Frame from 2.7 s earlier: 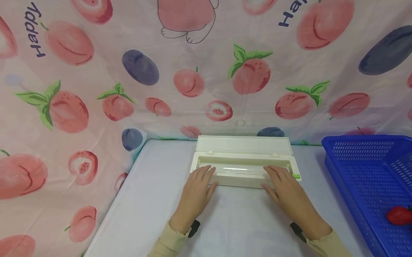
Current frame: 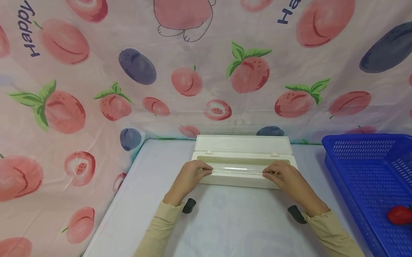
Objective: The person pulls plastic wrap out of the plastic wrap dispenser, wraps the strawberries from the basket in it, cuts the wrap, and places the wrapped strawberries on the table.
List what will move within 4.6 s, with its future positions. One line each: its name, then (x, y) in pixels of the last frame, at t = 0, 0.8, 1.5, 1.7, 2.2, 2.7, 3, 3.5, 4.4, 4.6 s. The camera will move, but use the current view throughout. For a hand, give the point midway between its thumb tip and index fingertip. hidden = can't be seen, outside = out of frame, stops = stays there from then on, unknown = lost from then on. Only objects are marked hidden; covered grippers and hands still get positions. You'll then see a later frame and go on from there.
clear plastic wrap sheet: (238, 171) (238, 170) (237, 169) (237, 169) (238, 168) (238, 167) (239, 167) (239, 166) (241, 162) (242, 161)
left hand: (213, 172) (213, 168) (213, 164) (213, 163) (213, 161) (213, 162) (211, 166) (209, 166) (207, 157) (206, 155)
right hand: (263, 175) (264, 173) (260, 174) (261, 174) (262, 171) (265, 166) (269, 165) (273, 164) (277, 158) (278, 157)

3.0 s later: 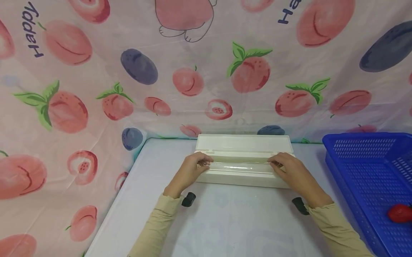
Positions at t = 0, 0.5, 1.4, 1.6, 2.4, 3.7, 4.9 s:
clear plastic wrap sheet: (239, 166) (240, 165) (242, 161) (243, 160) (242, 157) stops
left hand: (212, 165) (210, 165) (208, 156) (207, 154) (205, 150) (202, 143) (196, 142)
right hand: (270, 164) (273, 163) (278, 157) (279, 156) (282, 149) (288, 146) (292, 145)

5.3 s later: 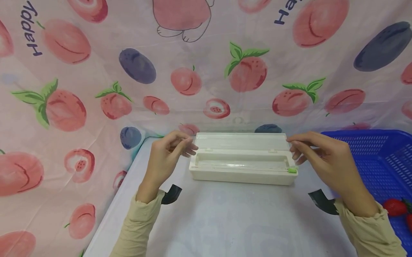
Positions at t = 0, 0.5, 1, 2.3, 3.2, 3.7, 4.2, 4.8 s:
clear plastic wrap sheet: (241, 153) (241, 155) (241, 163) (239, 198) (239, 204) (239, 208) (239, 211) (239, 214)
left hand: (193, 142) (191, 146) (189, 157) (195, 194) (203, 212) (204, 219) (204, 230) (205, 231)
right hand: (292, 144) (296, 149) (295, 160) (283, 207) (274, 223) (273, 227) (277, 239) (273, 237)

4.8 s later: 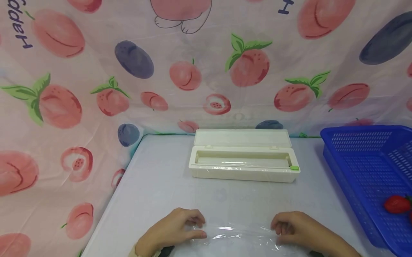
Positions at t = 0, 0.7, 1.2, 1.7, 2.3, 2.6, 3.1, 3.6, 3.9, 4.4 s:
right hand: (275, 235) (275, 243) (274, 241) (275, 242) (284, 236) (291, 226) (310, 213) (330, 201) (341, 195) (357, 190)

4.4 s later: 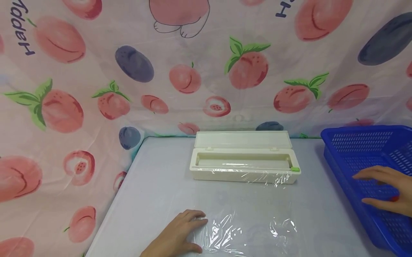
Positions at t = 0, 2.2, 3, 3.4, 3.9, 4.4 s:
red strawberry: (395, 200) hidden hidden (393, 199) (388, 191) (382, 183)

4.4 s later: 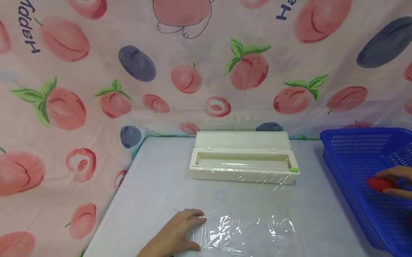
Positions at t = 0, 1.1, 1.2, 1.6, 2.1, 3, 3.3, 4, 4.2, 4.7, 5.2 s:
red strawberry: (380, 184) (337, 179) (335, 180) (322, 179) (298, 184) (265, 196) (257, 203) (242, 216) (240, 218) (238, 224) (237, 224)
right hand: (378, 184) (337, 182) (334, 182) (320, 183) (296, 186) (265, 198) (256, 205) (241, 218) (238, 220) (236, 225) (236, 225)

